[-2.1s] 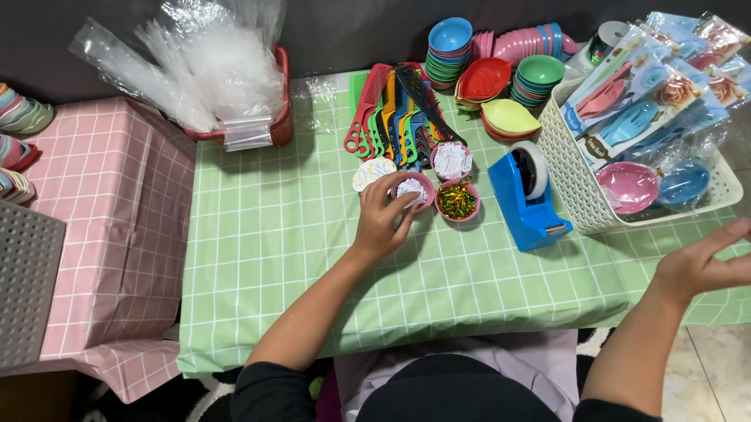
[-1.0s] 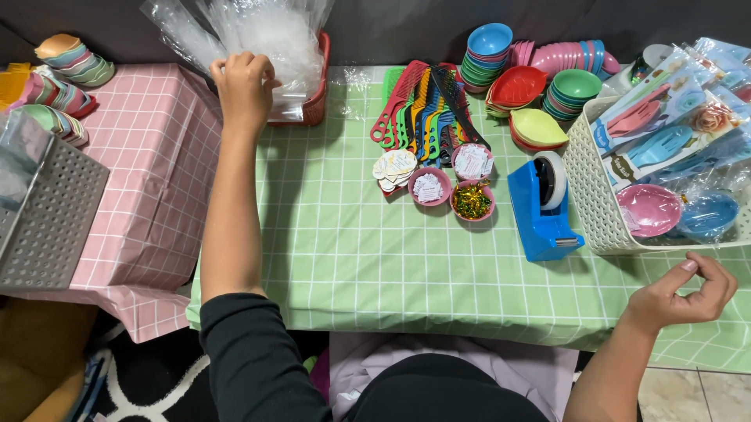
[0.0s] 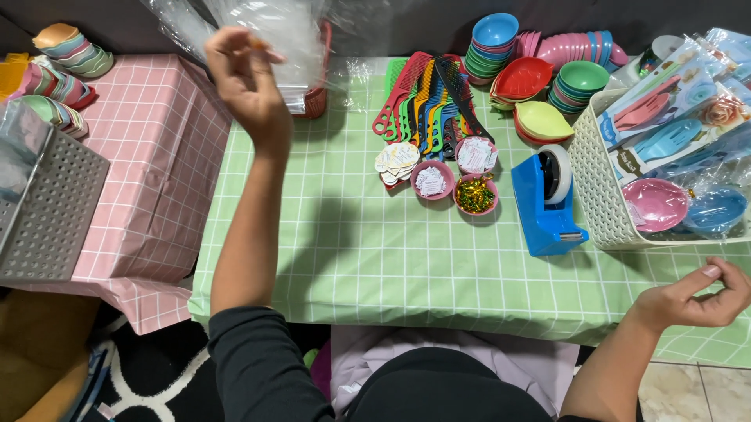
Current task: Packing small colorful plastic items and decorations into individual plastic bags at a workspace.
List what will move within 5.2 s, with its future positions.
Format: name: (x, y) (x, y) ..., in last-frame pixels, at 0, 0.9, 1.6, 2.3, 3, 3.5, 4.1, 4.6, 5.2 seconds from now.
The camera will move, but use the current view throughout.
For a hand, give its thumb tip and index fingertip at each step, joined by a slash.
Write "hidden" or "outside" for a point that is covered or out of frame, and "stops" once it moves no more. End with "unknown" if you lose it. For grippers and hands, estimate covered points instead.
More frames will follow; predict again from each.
clear plastic bag: (307, 59) (432, 201) (441, 214) (445, 192) (445, 193) (439, 166) (431, 172) (366, 115) (359, 130)
left hand: (256, 44)/(255, 39) (412, 160)/(408, 136) (429, 183)/(427, 162) (424, 183)/(420, 153) (418, 181)/(431, 155) (406, 173)/(398, 136) (409, 163)/(393, 124) (360, 131)/(341, 104) (352, 133)/(354, 108)
right hand: (719, 270)/(716, 260) (440, 176)/(441, 162) (452, 168)/(447, 175) (478, 153)/(490, 133) (488, 146)/(494, 140) (441, 175)/(435, 172) (447, 165)/(441, 170) (464, 154)/(458, 155) (549, 114)/(543, 117)

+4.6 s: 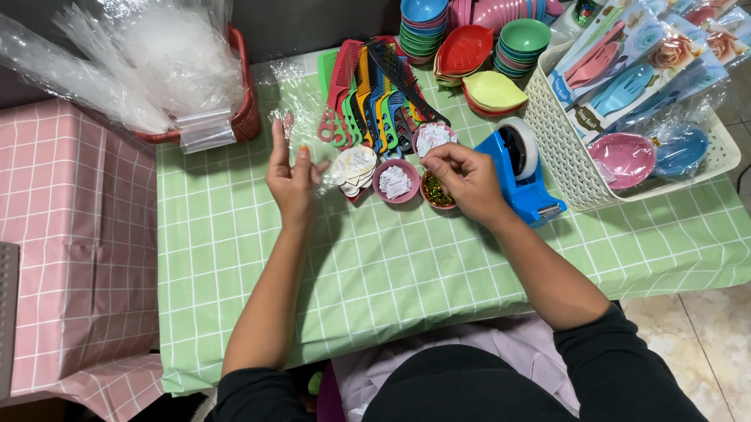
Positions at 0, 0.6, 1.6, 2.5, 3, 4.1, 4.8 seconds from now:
clear plastic bag: (307, 131) (305, 146) (307, 138) (383, 210) (397, 215) (396, 218) (404, 232)
small green plastic bowl: (524, 36) (524, 36) (511, 34) (445, 94) (399, 134) (396, 140) (399, 125)
left hand: (305, 151)/(275, 124) (297, 152)/(292, 121) (301, 149)/(297, 126) (365, 188)/(357, 148) (370, 181)/(364, 168) (371, 183)/(373, 183) (376, 188)/(374, 195)
right hand: (427, 156)/(421, 158) (511, 97)/(504, 101) (509, 59)/(522, 61) (460, 124)/(442, 122) (406, 164)/(407, 166) (409, 164)/(409, 169) (408, 165)/(403, 156)

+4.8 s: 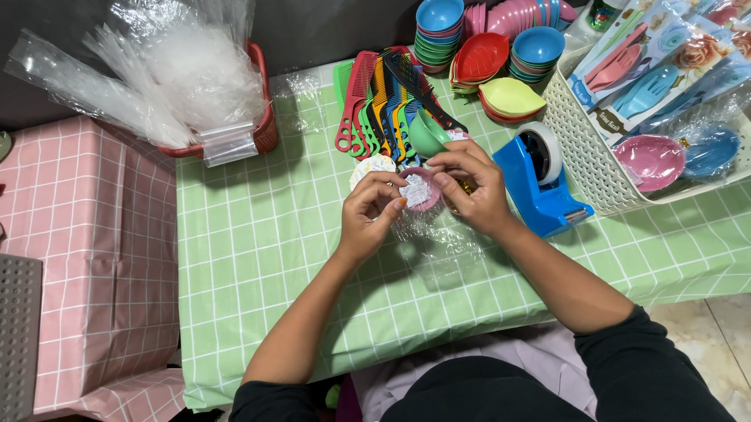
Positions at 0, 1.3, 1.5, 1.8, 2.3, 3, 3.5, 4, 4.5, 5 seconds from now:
clear plastic bag: (434, 240) (421, 249) (421, 250) (413, 256) (415, 249) (430, 243) (403, 241) (410, 239) (420, 236) (399, 239)
small green plastic bowl: (427, 134) (442, 127) (435, 142) (412, 161) (416, 162) (420, 172) (421, 173) (432, 155) (421, 171) (420, 167)
left hand: (404, 196)/(401, 204) (410, 205)/(412, 206) (407, 203)/(410, 205) (401, 203)/(406, 204) (405, 202)/(408, 201) (416, 218)/(420, 218) (401, 196)/(406, 196) (405, 198)/(410, 199) (407, 200)/(413, 200) (392, 185)/(397, 185)
right hand: (437, 173)/(431, 164) (461, 149)/(457, 152) (454, 153)/(450, 158) (434, 177)/(431, 180) (438, 177)/(431, 173) (440, 187)/(434, 164) (443, 186)/(433, 171) (450, 171)/(444, 152) (438, 183)/(427, 166) (427, 187)/(422, 158)

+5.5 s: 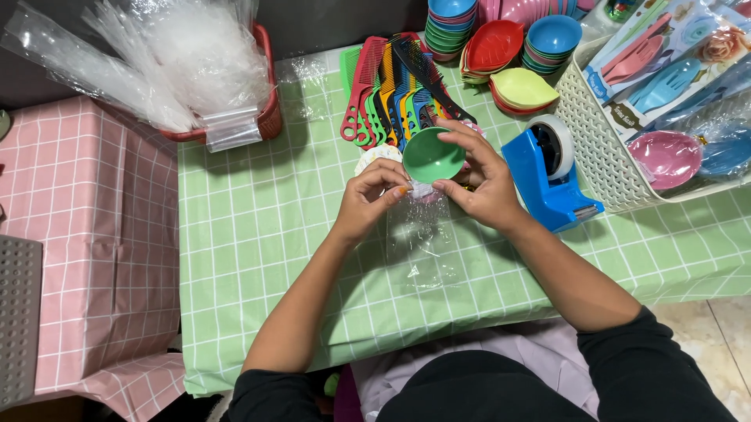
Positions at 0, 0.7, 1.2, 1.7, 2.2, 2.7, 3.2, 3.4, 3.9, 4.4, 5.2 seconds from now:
clear plastic bag: (422, 238) (426, 238) (416, 229) (410, 227) (405, 223) (416, 228) (405, 221) (375, 203) (379, 210) (392, 215) (390, 211)
small green plastic bowl: (433, 156) (438, 163) (432, 167) (425, 169) (426, 172) (422, 168) (404, 162) (366, 141) (375, 148) (390, 158) (378, 154)
left hand: (409, 189)/(410, 187) (408, 186)/(407, 187) (405, 181)/(400, 182) (401, 177)/(395, 170) (399, 177)/(395, 151) (401, 176)/(400, 148) (380, 166)/(380, 140) (338, 148)/(339, 129) (347, 154)/(346, 137) (370, 162)/(366, 140) (354, 158)/(354, 141)
right hand: (433, 180)/(438, 138) (444, 173)/(441, 141) (429, 187)/(432, 171) (425, 182)/(431, 179) (426, 187)/(428, 184) (430, 181)/(442, 179) (443, 161)/(446, 151) (434, 166)/(431, 165) (427, 185)/(425, 178) (433, 184)/(430, 177) (426, 174)/(431, 169)

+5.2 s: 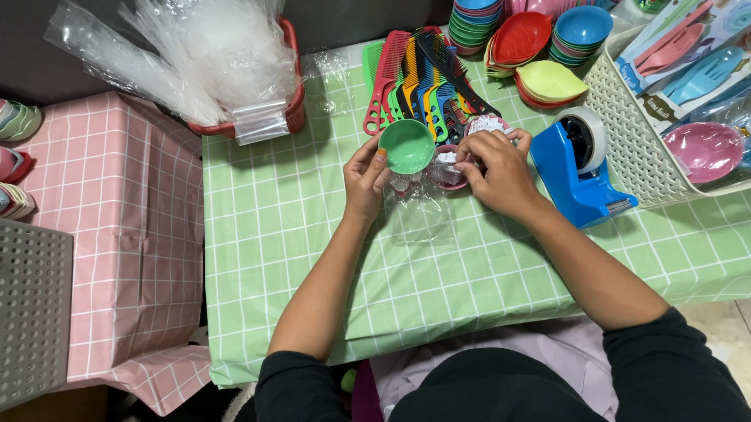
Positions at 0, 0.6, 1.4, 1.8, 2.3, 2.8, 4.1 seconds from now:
small white paper label: (451, 159) (444, 159) (397, 136) (402, 142) stops
right hand: (456, 166)/(462, 161) (455, 166)/(456, 161) (405, 125)/(399, 127) (408, 131)/(400, 134) (413, 132)/(397, 132) (409, 112)/(401, 106) (417, 131)/(393, 115)

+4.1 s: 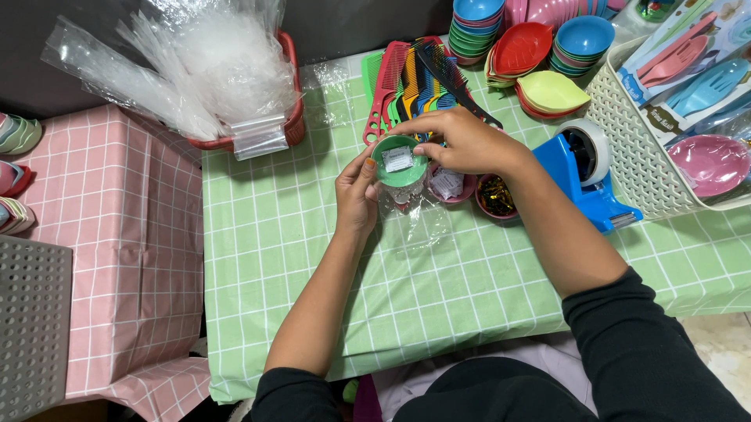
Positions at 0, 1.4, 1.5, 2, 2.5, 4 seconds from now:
clear plastic bag: (413, 206) (415, 207) (415, 207) (411, 208) (411, 204) (406, 183)
small green plastic bowl: (399, 162) (403, 179) (406, 186) (398, 181) (400, 190) (405, 189)
small white paper label: (398, 159) (403, 179) (406, 187) (400, 182) (403, 193) (403, 188)
left hand: (373, 158)/(375, 145) (376, 159)/(374, 164) (377, 158)/(376, 164) (368, 155)/(370, 159) (370, 156)/(371, 160) (359, 154)/(371, 141)
right hand: (416, 148)/(392, 132) (414, 159)/(402, 154) (414, 162)/(401, 159) (402, 156)/(401, 155) (396, 147)/(399, 152) (405, 157)/(413, 146)

